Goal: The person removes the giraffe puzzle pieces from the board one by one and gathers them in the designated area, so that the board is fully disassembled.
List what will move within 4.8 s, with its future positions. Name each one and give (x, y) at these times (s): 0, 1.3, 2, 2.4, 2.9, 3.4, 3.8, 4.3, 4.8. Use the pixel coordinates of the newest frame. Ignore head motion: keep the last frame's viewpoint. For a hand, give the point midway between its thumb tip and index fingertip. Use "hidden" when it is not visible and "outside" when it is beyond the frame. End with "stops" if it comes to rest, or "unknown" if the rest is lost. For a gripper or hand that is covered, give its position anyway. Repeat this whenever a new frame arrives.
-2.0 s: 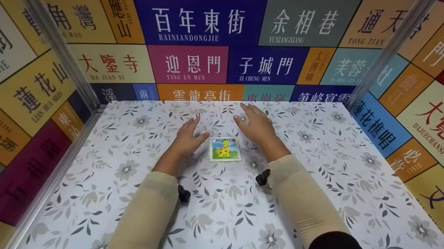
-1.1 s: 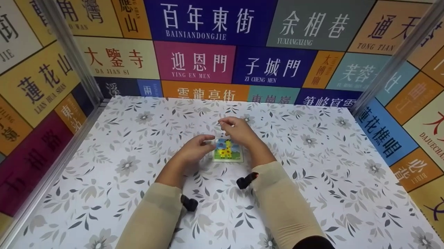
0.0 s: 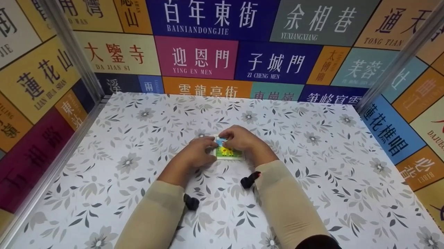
light blue sky corner puzzle piece: (220, 141) (219, 140) (231, 131) (241, 128) (248, 133) (249, 133) (249, 134) (249, 134) hidden
right hand: (226, 137) (225, 135) (238, 121) (249, 118) (256, 123) (257, 125) (257, 124) (248, 120) (229, 122)

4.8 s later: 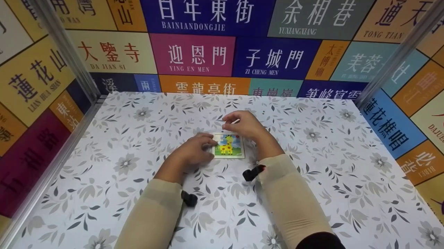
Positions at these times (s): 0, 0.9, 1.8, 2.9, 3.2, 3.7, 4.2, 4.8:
giraffe head puzzle piece: (228, 138) (228, 138) (224, 140) (225, 138) (226, 137) (232, 132) (245, 124) (260, 125)
right hand: (228, 120) (227, 134) (227, 138) (231, 134) (232, 132) (237, 123) (252, 116) (268, 118)

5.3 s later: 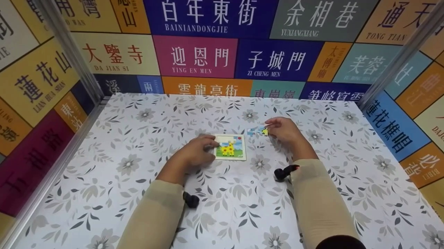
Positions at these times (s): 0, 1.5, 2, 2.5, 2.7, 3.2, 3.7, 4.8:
blue corner puzzle piece with red mark: (238, 139) (238, 139) (238, 139) (238, 139) (237, 140) (237, 140) (237, 140) (248, 131)
right hand: (272, 124) (255, 122) (238, 127) (239, 139) (240, 140) (240, 141) (240, 140) (253, 121)

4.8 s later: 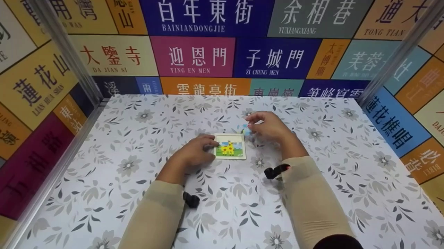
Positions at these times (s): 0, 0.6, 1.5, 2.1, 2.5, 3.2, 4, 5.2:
blue corner puzzle piece with red mark: (248, 130) (271, 126) (273, 130) stops
right hand: (252, 120) (275, 119) (280, 122) (280, 124) (272, 120) (229, 125) (225, 140) (225, 143)

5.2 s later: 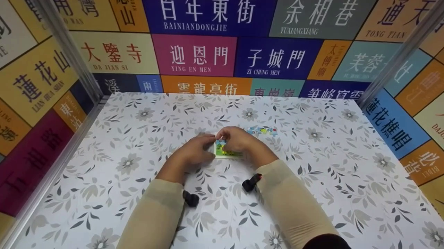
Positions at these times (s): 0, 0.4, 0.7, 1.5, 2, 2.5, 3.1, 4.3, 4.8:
blue and green edge puzzle piece: (220, 144) (221, 143) (224, 140) (252, 138) (252, 139) (252, 139) hidden hidden hidden
right hand: (225, 142) (226, 138) (231, 131) (258, 128) (258, 130) (258, 128) (243, 130) (233, 141) (234, 142)

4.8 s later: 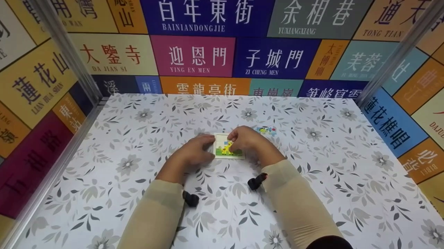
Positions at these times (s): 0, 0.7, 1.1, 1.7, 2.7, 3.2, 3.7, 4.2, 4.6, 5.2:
yellow giraffe body puzzle piece: (228, 145) (228, 143) (228, 143) (238, 138) (264, 138) (263, 139) (263, 139) (260, 140) hidden hidden
right hand: (234, 142) (234, 141) (234, 142) (244, 133) (270, 134) (270, 136) (270, 136) (260, 132) (244, 131) (241, 141)

